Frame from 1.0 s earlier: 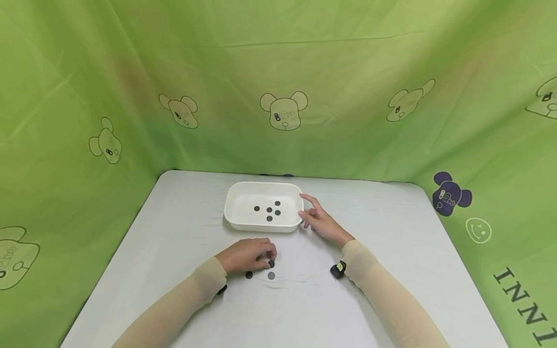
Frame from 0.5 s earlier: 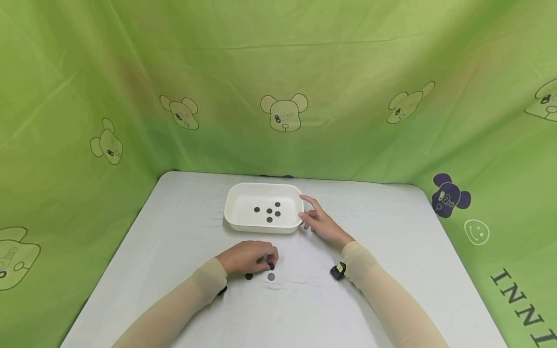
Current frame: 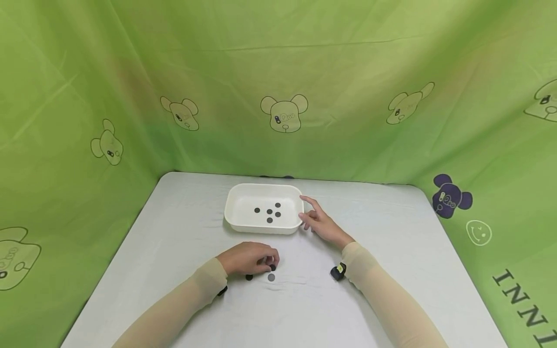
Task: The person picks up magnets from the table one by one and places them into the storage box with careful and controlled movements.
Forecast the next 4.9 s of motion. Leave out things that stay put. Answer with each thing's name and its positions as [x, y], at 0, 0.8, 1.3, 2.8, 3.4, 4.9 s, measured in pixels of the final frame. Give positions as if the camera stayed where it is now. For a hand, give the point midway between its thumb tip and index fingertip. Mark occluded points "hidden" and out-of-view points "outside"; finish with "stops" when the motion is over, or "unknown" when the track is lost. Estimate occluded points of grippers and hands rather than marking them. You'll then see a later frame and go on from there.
round dark magnet: [273, 268] [273, 251] [266, 228] [259, 208] [260, 212] [261, 217]
left hand: [287, 268] [287, 252] [281, 229] [274, 209] [275, 213] [275, 217]

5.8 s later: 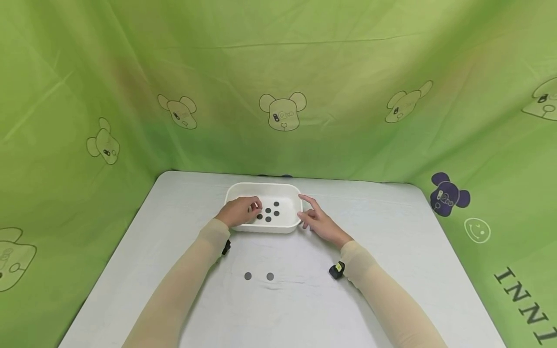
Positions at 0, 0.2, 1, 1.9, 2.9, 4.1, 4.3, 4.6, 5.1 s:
left hand: [275, 211] [275, 208] [276, 211] [284, 251] [286, 272] [284, 277] stops

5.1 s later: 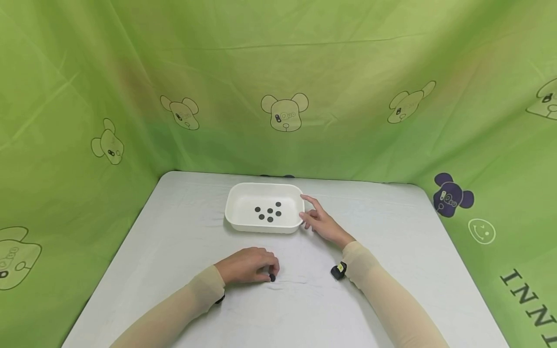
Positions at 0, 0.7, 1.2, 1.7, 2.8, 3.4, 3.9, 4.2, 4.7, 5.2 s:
round dark magnet: [272, 277] [273, 279] [273, 272] [273, 254] [266, 205] stops
left hand: [287, 278] [288, 281] [288, 272] [287, 255] [281, 207] stops

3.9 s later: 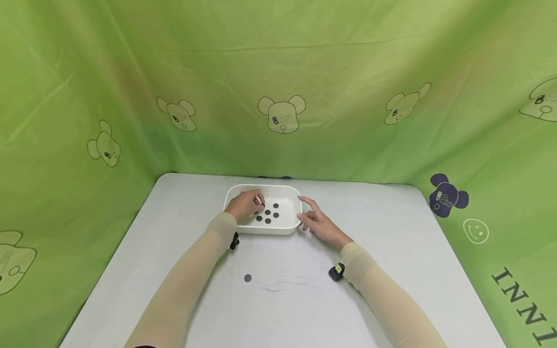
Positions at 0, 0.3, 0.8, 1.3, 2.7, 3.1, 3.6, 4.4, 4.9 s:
left hand: [279, 206] [279, 206] [279, 205] [278, 206] [275, 207] [269, 217] [266, 236] [265, 266] [265, 275]

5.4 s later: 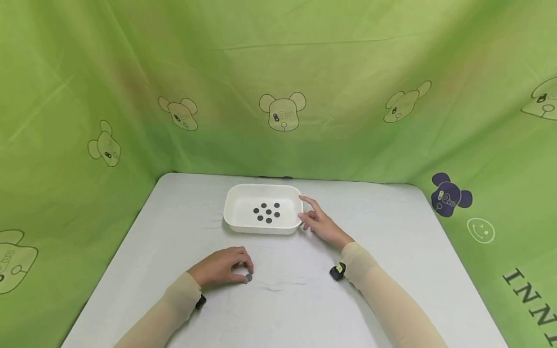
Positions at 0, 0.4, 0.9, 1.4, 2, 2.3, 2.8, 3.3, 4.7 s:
round dark magnet: [249, 277] [250, 277] [249, 277] [249, 278] [249, 279] [249, 279] [249, 271] [249, 249] [251, 210]
left hand: [264, 277] [264, 279] [264, 279] [264, 280] [263, 281] [264, 281] [264, 271] [263, 252] [266, 212]

